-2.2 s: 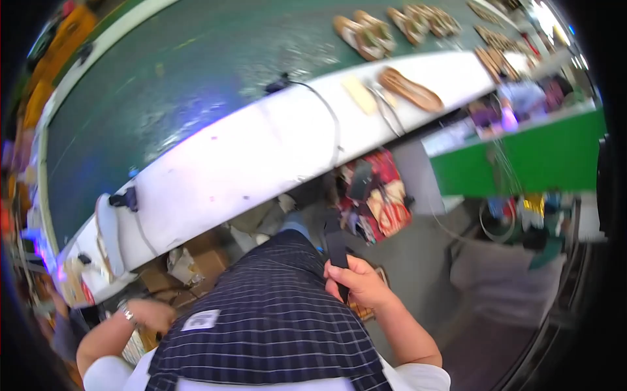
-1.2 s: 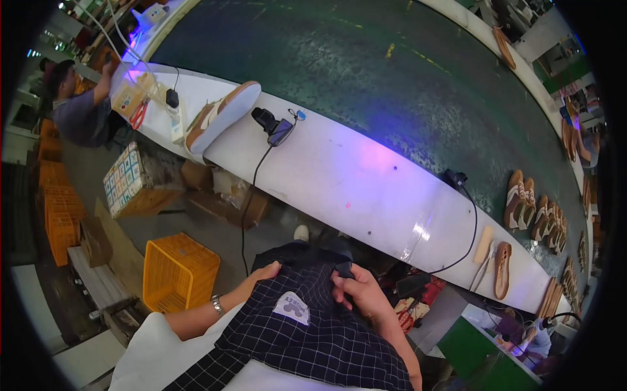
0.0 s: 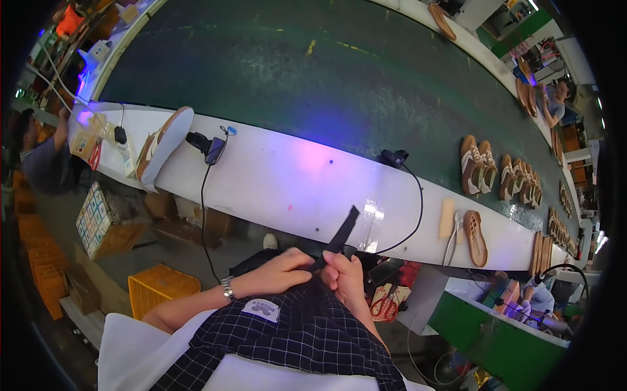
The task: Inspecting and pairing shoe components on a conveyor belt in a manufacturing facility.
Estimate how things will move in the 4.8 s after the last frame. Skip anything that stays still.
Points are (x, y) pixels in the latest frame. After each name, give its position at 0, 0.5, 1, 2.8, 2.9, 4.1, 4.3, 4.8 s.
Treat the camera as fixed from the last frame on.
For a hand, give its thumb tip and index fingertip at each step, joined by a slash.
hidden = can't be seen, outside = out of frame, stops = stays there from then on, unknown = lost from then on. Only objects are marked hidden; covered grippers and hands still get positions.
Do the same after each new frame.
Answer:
black wrist camera with strap and cable: (394, 157) (394, 157) (394, 157) (394, 157) (394, 157) (394, 157) (394, 157) (381, 157)
left hand: (307, 274)/(312, 265) (246, 313)/(264, 294) (224, 253)/(231, 256) (270, 269)/(272, 249) (267, 265)/(266, 247) (296, 276)/(288, 242) (304, 274)/(296, 242) outside/(472, 300)
right hand: (326, 254)/(334, 268) (328, 247)/(335, 256) (324, 246)/(327, 253) (298, 253)/(285, 259) (297, 254)/(285, 262) (298, 245)/(290, 234) (299, 241)/(293, 229) (391, 191)/(402, 183)

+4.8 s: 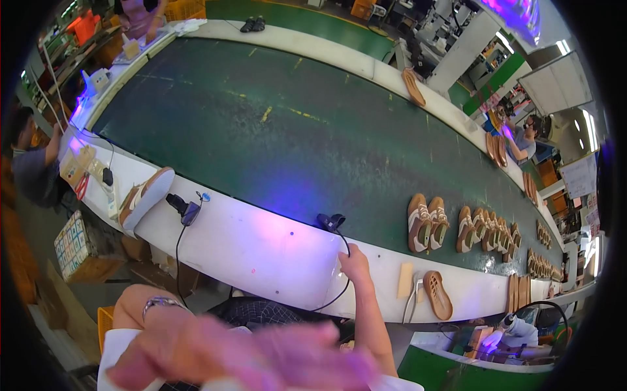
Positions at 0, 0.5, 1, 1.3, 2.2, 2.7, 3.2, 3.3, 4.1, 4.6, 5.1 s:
black wrist camera with strap and cable: (330, 223) (339, 221) (342, 241) (335, 263) (333, 268) (311, 270) (323, 277) (324, 281) (315, 279) (310, 297) (315, 310)
right hand: (340, 253)/(351, 245) (347, 254)/(343, 253) (384, 279)/(366, 272) (390, 285)/(363, 282) (315, 295)/(320, 285) (301, 293)/(298, 285) (330, 284)/(326, 279) (335, 283)/(333, 277) (321, 283)/(323, 260) (318, 294)/(320, 268) (328, 280)/(343, 271)

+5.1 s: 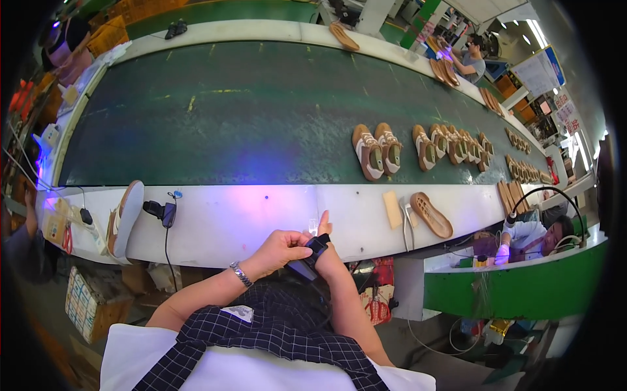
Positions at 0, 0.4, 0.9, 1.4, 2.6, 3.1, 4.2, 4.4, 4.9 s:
black wrist camera with strap and cable: (309, 258) (305, 247) (320, 264) (328, 251) hidden (337, 243) (362, 343) (348, 339) (342, 339)
left hand: (310, 252)/(312, 248) (307, 241)/(309, 238) (316, 271)/(318, 266) (320, 240)/(325, 239) (343, 250)/(356, 239) (341, 222)/(353, 209) (343, 274)/(348, 271) (343, 282)/(350, 281) (343, 288)/(357, 289)
right hand: (312, 226)/(324, 215) (306, 207)/(332, 201) (288, 210)/(310, 181) (305, 167)/(305, 165) (307, 195)/(309, 189) (309, 182)/(308, 178) (374, 206)/(357, 208) (274, 249)/(263, 258) (255, 261)/(250, 267)

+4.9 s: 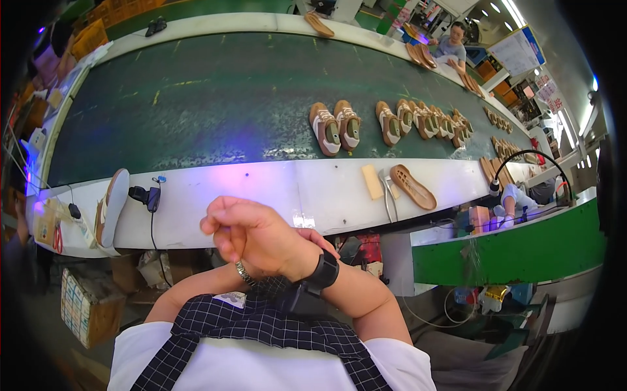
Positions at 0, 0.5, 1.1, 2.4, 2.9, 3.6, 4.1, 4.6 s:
black wrist camera with strap and cable: (310, 291) (309, 230) (289, 230) (287, 268) (248, 204) (271, 215) (317, 245) (281, 234)
black wrist camera with strap and cable: (147, 197) (147, 197) (151, 207) (182, 189) (185, 192) (194, 177) (221, 204) (206, 190)
small key with blue tag: (160, 180) (160, 180) (160, 180) (197, 245) (198, 263) hidden hidden hidden
left hand: (311, 246)/(327, 247) (277, 207)/(304, 214) (159, 216)/(145, 218) (197, 213)/(184, 209) (189, 212)/(183, 215) (186, 268)/(184, 248) (202, 222)/(212, 234) (206, 227)/(213, 227)
right hand: (221, 209)/(216, 217) (297, 159)/(298, 157) (244, 182)/(246, 180) (197, 249)/(200, 244) (177, 188)/(187, 183) (195, 191)/(197, 181) (249, 197)/(252, 203) (208, 207)/(207, 189)

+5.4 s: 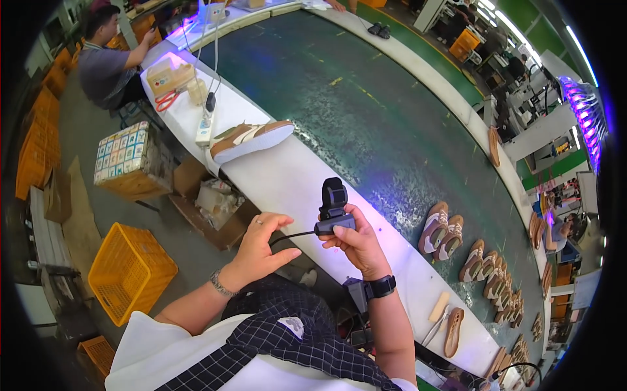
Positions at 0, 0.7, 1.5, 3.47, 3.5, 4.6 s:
black wrist camera with strap and cable: (365, 291) (354, 291) (360, 284) (334, 253) (339, 253) (366, 326)
black wrist camera with strap and cable: (334, 211) (307, 205) (326, 233) (298, 153) (303, 149) (307, 294)
left hand: (294, 249)/(291, 226) (279, 200)/(287, 215) (303, 258)/(307, 250) (303, 136)/(301, 102) (305, 134)/(297, 97) (392, 107)/(431, 123)
right hand: (336, 227)/(336, 207) (315, 237)/(319, 218) (328, 214)/(313, 211) (298, 159)/(306, 131) (300, 162)/(310, 136) (338, 265)/(336, 225)

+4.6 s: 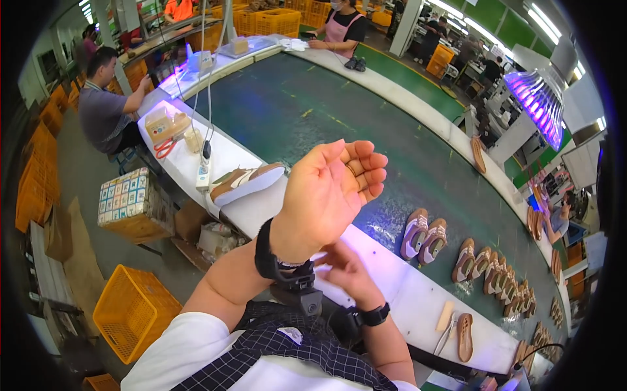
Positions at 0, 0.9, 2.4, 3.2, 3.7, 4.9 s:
black wrist camera with strap and cable: (355, 321) (360, 351) (362, 343) (376, 336) (371, 354) hidden
black wrist camera with strap and cable: (292, 283) (303, 307) (328, 297) (336, 306) (357, 307) (360, 331)
left hand: (335, 141)/(366, 146) (356, 162)/(379, 170) (432, 169)/(434, 185) (486, 291)/(479, 303) (471, 239)/(465, 246) (466, 339)/(458, 345)
right hand: (322, 271)/(316, 239) (321, 299)/(318, 279) (338, 278)/(335, 271) (352, 273)/(349, 268) (371, 295)/(369, 281) (390, 274)/(384, 272)

